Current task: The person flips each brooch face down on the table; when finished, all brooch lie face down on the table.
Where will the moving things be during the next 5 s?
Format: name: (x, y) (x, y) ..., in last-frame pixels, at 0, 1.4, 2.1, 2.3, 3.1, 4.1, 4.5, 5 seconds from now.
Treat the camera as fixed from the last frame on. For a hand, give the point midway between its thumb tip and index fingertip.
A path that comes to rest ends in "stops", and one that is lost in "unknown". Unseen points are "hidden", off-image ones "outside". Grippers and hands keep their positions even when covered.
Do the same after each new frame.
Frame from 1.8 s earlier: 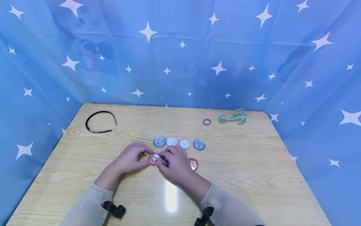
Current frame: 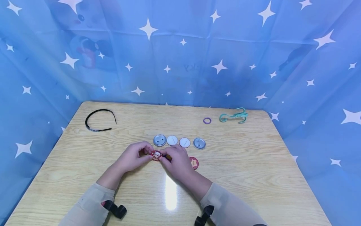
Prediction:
pink-red round brooch with white figure: (156, 155) (156, 159) (156, 161) (156, 161) (156, 160) (158, 162) stops
left hand: (157, 155) (158, 160) (161, 163) (161, 163) (162, 161) (173, 162) stops
right hand: (163, 157) (164, 161) (165, 162) (165, 163) (179, 160) (181, 159) (178, 160) (177, 162)

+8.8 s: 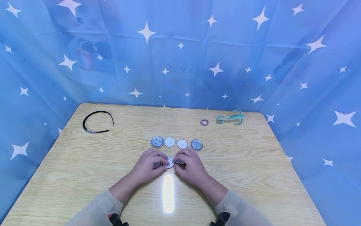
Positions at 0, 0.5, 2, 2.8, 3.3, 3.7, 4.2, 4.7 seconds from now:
left hand: (172, 168) (171, 166) (184, 161) (185, 162) (186, 161) (186, 161) (187, 164) (186, 165)
right hand: (179, 165) (183, 161) (190, 162) (189, 163) (189, 163) stops

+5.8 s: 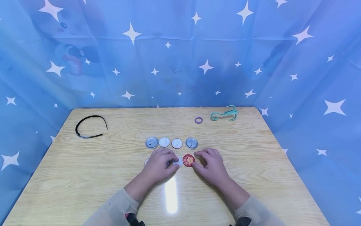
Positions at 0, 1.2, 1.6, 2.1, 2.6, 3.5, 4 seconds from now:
left hand: (183, 164) (194, 160) (194, 160) (194, 159) (194, 159) (197, 163) (196, 164)

